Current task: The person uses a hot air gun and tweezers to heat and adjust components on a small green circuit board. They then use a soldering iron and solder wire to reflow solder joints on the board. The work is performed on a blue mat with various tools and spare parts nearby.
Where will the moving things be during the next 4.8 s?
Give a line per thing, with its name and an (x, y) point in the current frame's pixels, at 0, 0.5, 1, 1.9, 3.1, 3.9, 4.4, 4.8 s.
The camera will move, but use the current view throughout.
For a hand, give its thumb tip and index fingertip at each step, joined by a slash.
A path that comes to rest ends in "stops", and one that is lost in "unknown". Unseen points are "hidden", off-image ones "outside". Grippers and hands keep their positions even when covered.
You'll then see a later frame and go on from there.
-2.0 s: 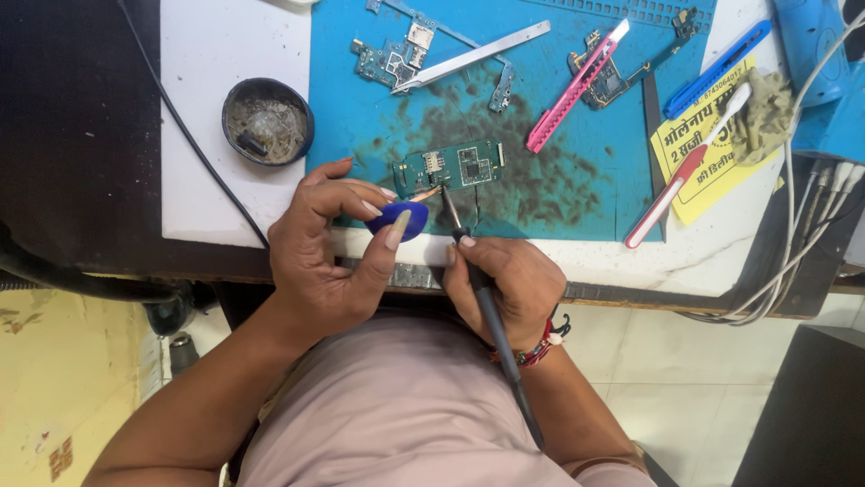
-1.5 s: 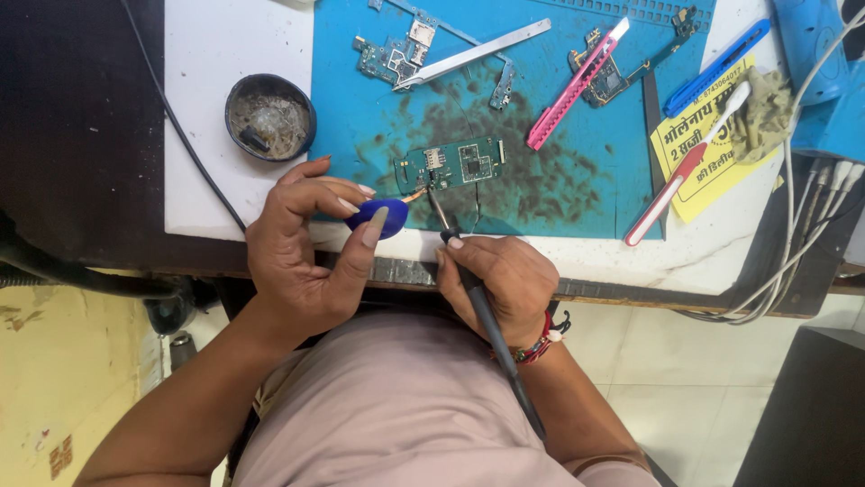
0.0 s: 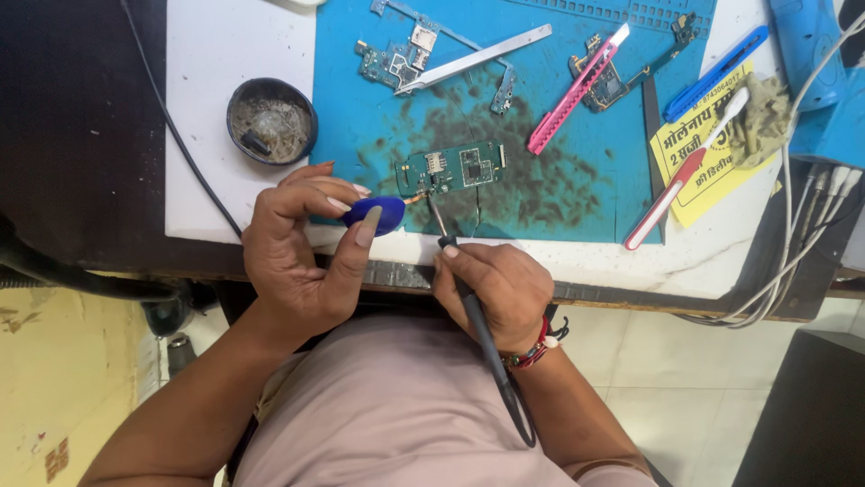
blue desoldering wick spool: (374, 215) (373, 200) (377, 198) (383, 195) (382, 196) (386, 198) stops
left hand: (370, 220)/(330, 204) (372, 217)/(328, 195) (375, 218)/(334, 192) (384, 212)/(344, 187) (381, 213)/(341, 187) (386, 214)/(345, 188) (388, 216)/(348, 193) (391, 215)/(351, 192)

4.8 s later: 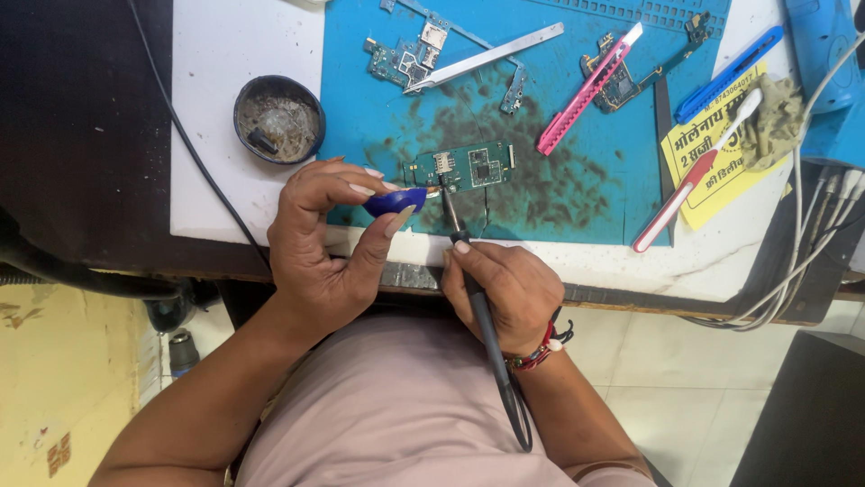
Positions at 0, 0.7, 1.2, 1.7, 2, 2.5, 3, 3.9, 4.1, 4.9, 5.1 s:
blue desoldering wick spool: (396, 202) (398, 203) (403, 205) (403, 206) (406, 206) stops
left hand: (397, 217)/(358, 193) (399, 218)/(360, 196) (403, 221)/(365, 199) (404, 220)/(367, 199) (406, 219)/(372, 197) (414, 217)/(381, 198) stops

